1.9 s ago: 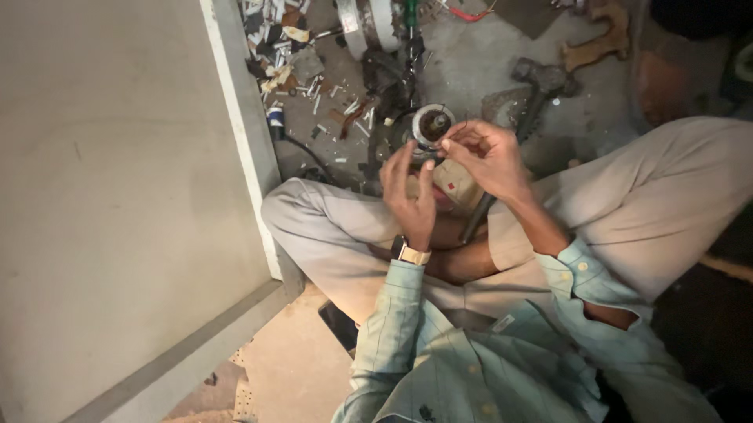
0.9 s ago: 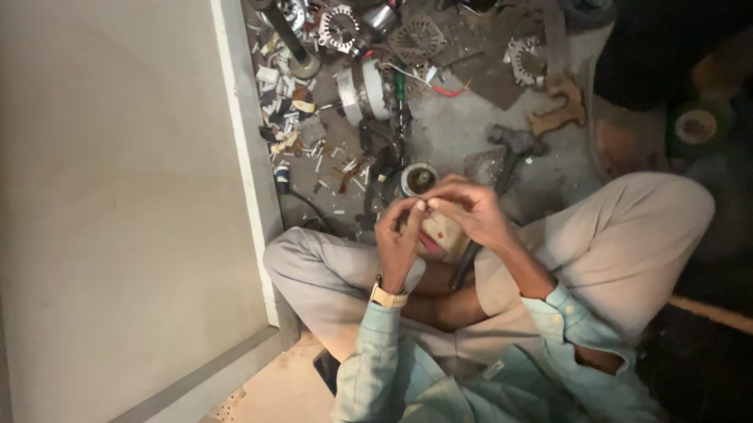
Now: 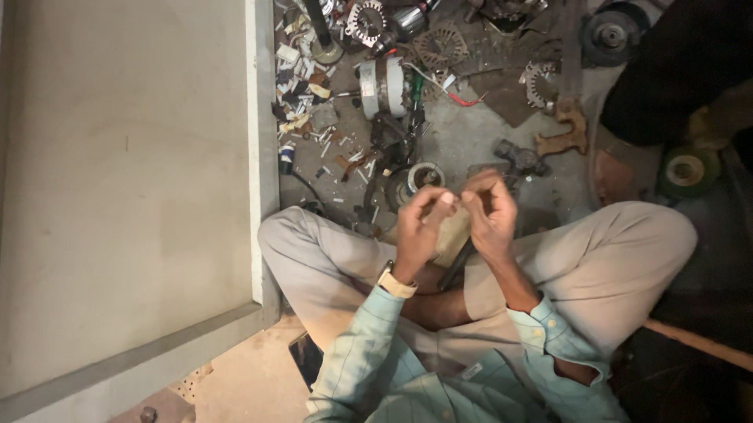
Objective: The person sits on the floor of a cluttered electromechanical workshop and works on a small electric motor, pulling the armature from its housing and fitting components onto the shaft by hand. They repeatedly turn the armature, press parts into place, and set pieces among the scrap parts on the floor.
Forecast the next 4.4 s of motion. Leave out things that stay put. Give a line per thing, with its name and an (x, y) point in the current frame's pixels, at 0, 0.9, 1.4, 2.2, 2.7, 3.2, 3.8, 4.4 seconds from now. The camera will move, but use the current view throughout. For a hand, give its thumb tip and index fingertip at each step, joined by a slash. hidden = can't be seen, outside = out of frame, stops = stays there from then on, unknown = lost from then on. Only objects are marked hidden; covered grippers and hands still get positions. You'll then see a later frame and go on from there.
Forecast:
thin copper wire: (456, 196) (452, 191) (458, 195) (462, 182) (457, 193) (432, 198) (427, 206) (425, 231)
left hand: (449, 197)/(452, 196) (449, 193)/(453, 200) (452, 200)/(450, 198) (448, 195)/(446, 183) (455, 199)/(451, 192) (432, 203)/(429, 200) (415, 221)/(418, 208) (406, 246)/(419, 228)
right hand: (464, 191)/(469, 193) (460, 191)/(462, 190) (464, 187)/(467, 195) (471, 186)/(464, 182) (467, 191)/(462, 186) (448, 203)/(437, 191) (441, 213)/(444, 198) (432, 224)/(427, 231)

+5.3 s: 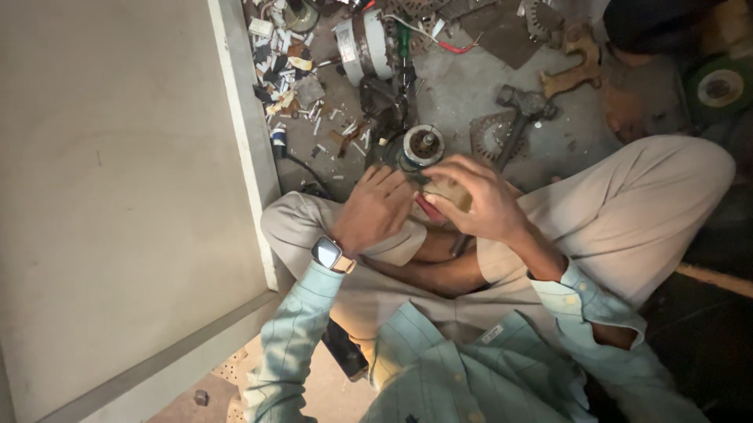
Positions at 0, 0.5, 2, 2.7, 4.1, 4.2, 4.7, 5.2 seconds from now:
thin copper wire: (420, 184) (418, 201) (433, 159) (448, 152) (475, 145) (455, 161) (447, 169) (447, 164)
left hand: (410, 202)/(416, 188) (410, 212)/(414, 199) (409, 164)/(411, 160) (434, 159)/(435, 152) (452, 169)/(460, 172) (440, 166)/(452, 166) (444, 173)/(455, 178) (434, 175)/(443, 169)
right hand: (435, 200)/(433, 179) (428, 208)/(430, 205) (457, 144)/(451, 141) (460, 146)/(455, 137) (505, 121)/(500, 116) (525, 110)/(518, 105) (452, 166)/(450, 163) (457, 163)/(456, 160)

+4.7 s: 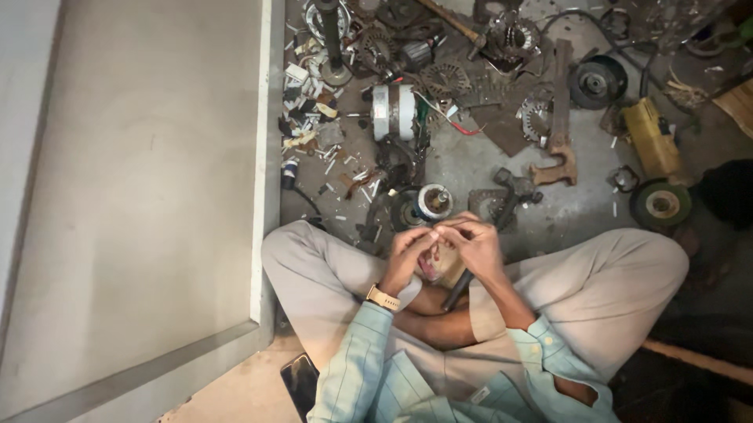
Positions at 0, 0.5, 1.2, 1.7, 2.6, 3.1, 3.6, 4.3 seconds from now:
thin copper wire: (435, 231) (436, 227) (432, 235) (426, 233) (427, 231) (427, 229) (422, 234) (419, 237)
left hand: (432, 234)/(440, 241) (423, 234)/(431, 231) (434, 241)/(432, 237) (427, 236)/(425, 229) (423, 233)/(425, 226) (423, 232)/(424, 226) (417, 232)/(421, 228) (414, 235)/(417, 233)
right hand: (441, 229)/(439, 226) (446, 227)/(445, 224) (435, 232)/(433, 230) (429, 234)/(427, 228) (434, 235)/(436, 227) (433, 235)/(435, 226) (428, 239)/(429, 233) (424, 241)/(426, 235)

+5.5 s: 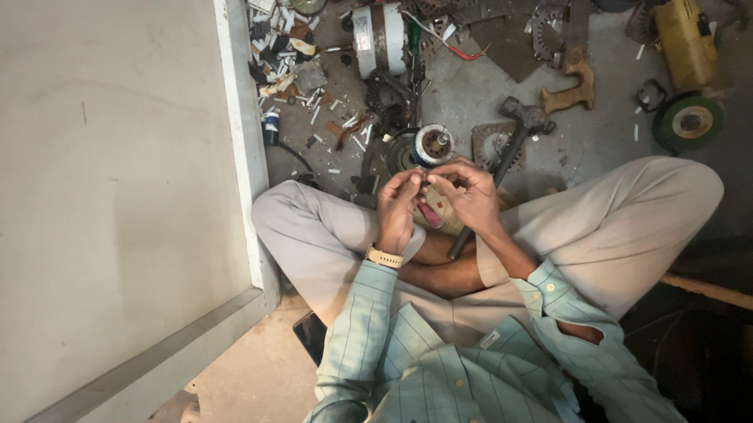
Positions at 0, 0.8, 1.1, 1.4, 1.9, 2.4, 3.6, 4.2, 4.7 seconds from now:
left hand: (414, 178)/(419, 173) (413, 175)/(416, 175) (415, 168)/(419, 168) (418, 166)/(422, 163) (418, 167)/(419, 153) (419, 173)/(418, 158) (424, 169)/(428, 164) (423, 166)/(423, 159) (415, 165)/(429, 156)
right hand: (432, 181)/(432, 174) (429, 183)/(431, 176) (428, 176)/(429, 171) (431, 177)/(433, 170) (433, 178)/(433, 169) (436, 180)/(438, 173) (464, 147)/(465, 145) (456, 162)/(463, 144) (459, 152)/(459, 144)

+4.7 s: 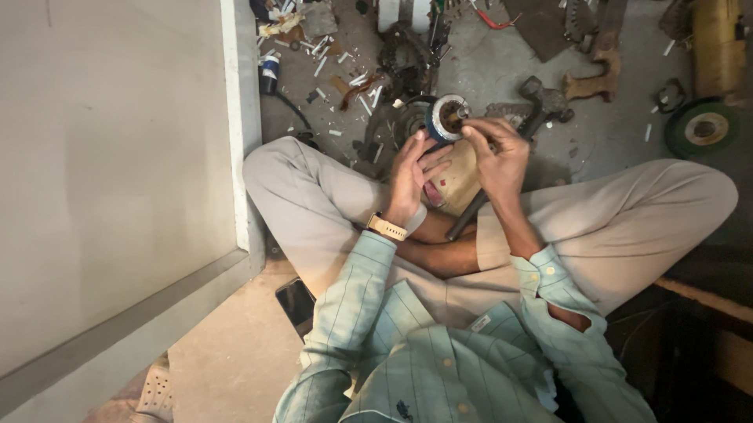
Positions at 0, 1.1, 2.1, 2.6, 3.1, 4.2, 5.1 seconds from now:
motor armature with blue band: (447, 119) (438, 119) (438, 122) (411, 110) (390, 107) (366, 95) (362, 91)
left hand: (417, 137)/(431, 129) (440, 147)/(443, 132) (429, 160)/(434, 153) (413, 151)/(414, 145) (388, 143)/(383, 136) (364, 119)/(361, 116) (359, 121)/(361, 108)
right hand: (467, 129)/(469, 120) (454, 135)/(456, 127) (453, 149)/(455, 140) (431, 139)/(433, 128) (403, 135)/(405, 125) (379, 133)/(379, 116) (368, 117)/(370, 106)

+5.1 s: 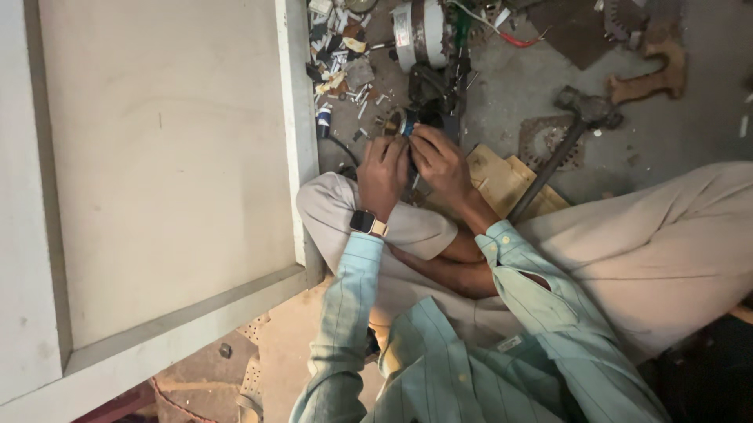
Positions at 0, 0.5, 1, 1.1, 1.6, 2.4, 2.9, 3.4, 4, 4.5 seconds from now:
motor armature with blue band: (401, 125) (400, 125) (404, 129) (403, 128) (396, 135) (415, 140) (413, 141) (409, 142) (416, 141) (419, 139)
small shiny metal bracket: (547, 142) (547, 142) (547, 142) (547, 142) (547, 142) hidden hidden (536, 121) outside outside
left hand: (403, 150)/(404, 139) (401, 146)/(398, 137) (409, 151)/(406, 142) (406, 150)/(404, 142) (394, 148)/(392, 138) (419, 148)/(416, 140) (419, 149)/(415, 142) (414, 151)/(411, 144) (424, 149)/(420, 140) (427, 146)/(424, 139)
right hand: (413, 146)/(413, 136) (411, 143)/(411, 134) (418, 142)/(421, 135) (418, 144)/(419, 136) (410, 152)/(408, 140) (562, 126)/(564, 124) (538, 137)/(539, 131) (554, 133)/(562, 120) outside outside

